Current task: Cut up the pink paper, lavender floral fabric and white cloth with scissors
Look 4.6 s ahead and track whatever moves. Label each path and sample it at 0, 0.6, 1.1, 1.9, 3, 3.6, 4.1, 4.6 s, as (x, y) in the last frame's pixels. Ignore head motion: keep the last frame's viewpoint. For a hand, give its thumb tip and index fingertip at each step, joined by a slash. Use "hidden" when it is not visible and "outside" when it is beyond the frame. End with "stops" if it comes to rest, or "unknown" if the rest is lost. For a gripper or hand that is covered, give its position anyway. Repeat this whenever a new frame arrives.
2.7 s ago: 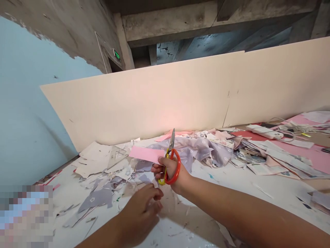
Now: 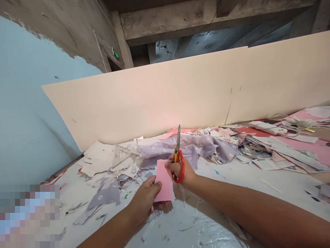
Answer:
pink paper piece with thin fabric backing: (164, 180) (162, 183) (162, 185) (162, 181) (156, 182) (143, 141) (146, 129) (142, 129)
red and yellow handled scissors: (177, 153) (176, 154) (173, 153) (174, 151) (171, 151) (171, 147) (172, 151) (168, 155)
left hand: (163, 181)/(165, 183) (161, 180)/(161, 181) (161, 181)/(161, 182) (161, 178)/(161, 179) (157, 172)/(157, 170) (143, 136)/(141, 136) (146, 125)/(144, 128) (142, 125)/(140, 131)
right hand: (167, 165)/(172, 158) (165, 168)/(169, 161) (166, 166)/(169, 162) (166, 163)/(169, 159) (163, 157)/(166, 159) (165, 158)/(172, 156) (167, 153)/(167, 157) (166, 156)/(166, 165)

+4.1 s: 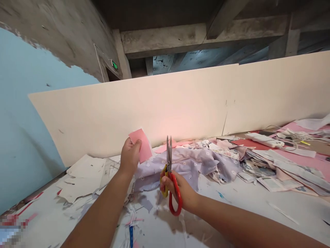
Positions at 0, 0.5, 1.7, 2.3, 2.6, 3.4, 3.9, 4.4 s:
red and yellow handled scissors: (170, 172) (165, 178) stops
left hand: (141, 140)/(138, 144) (136, 140)/(133, 147) (141, 145)/(138, 153) (140, 145)/(137, 151) stops
right hand: (164, 177)/(164, 180) (163, 182)/(163, 190) (163, 181)/(163, 191) (163, 180)/(163, 190) (162, 179)/(164, 190) (163, 180)/(165, 189) (163, 182)/(161, 192) (164, 181)/(163, 194)

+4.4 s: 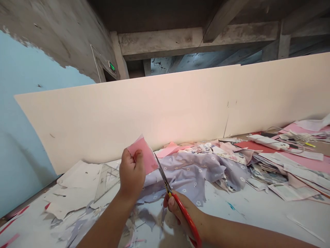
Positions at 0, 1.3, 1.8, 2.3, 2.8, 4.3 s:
pink paper piece with thin fabric backing: (143, 156) (142, 155) (143, 155) (138, 154) (146, 157) (150, 159)
left hand: (140, 151)/(136, 159) (140, 151)/(136, 161) (140, 151)/(136, 160) (137, 150)/(133, 159) (143, 152)/(140, 160) (146, 154)/(142, 163)
right hand: (171, 198)/(168, 211) (165, 195)/(173, 208) (163, 196)/(170, 209) (171, 203)/(167, 210) (173, 195)/(169, 205) (171, 193)/(176, 205)

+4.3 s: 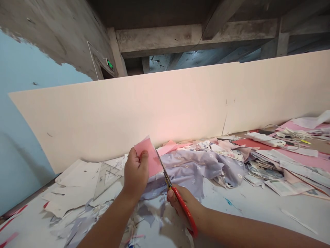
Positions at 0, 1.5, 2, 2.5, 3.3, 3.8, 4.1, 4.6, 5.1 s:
pink paper piece with thin fabric backing: (148, 157) (148, 157) (148, 158) (147, 157) (147, 158) (142, 155) (153, 164) (146, 159) (141, 154)
red and yellow handled scissors: (171, 186) (170, 185) (170, 184) (171, 185) (170, 186) (172, 184) (175, 179) (174, 180) (170, 185)
left hand: (145, 152)/(141, 161) (146, 152)/(143, 158) (146, 151)/(144, 156) (145, 150)/(143, 155) (147, 151)/(146, 152) (142, 149)/(140, 153) (154, 155)/(154, 152) (148, 151)/(147, 150) (141, 148)/(140, 148)
right hand: (169, 190)/(174, 202) (166, 190)/(172, 202) (165, 190)/(172, 201) (170, 188)/(172, 200) (172, 192)/(167, 202) (174, 186)/(168, 200) (176, 179)/(170, 194) (174, 181)/(169, 195) (172, 190)/(172, 204)

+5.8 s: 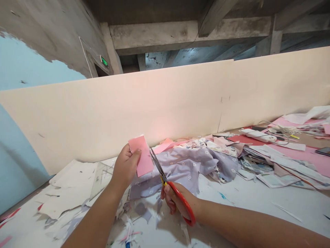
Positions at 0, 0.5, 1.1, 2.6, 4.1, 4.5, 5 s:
pink paper piece with thin fabric backing: (142, 156) (146, 158) (149, 160) (142, 156) (133, 151) stops
left hand: (141, 149)/(140, 150) (145, 151)/(144, 152) (148, 152)/(147, 152) (142, 150)/(142, 151) (131, 146)/(130, 149) (133, 146)/(130, 152) (132, 147)/(130, 152)

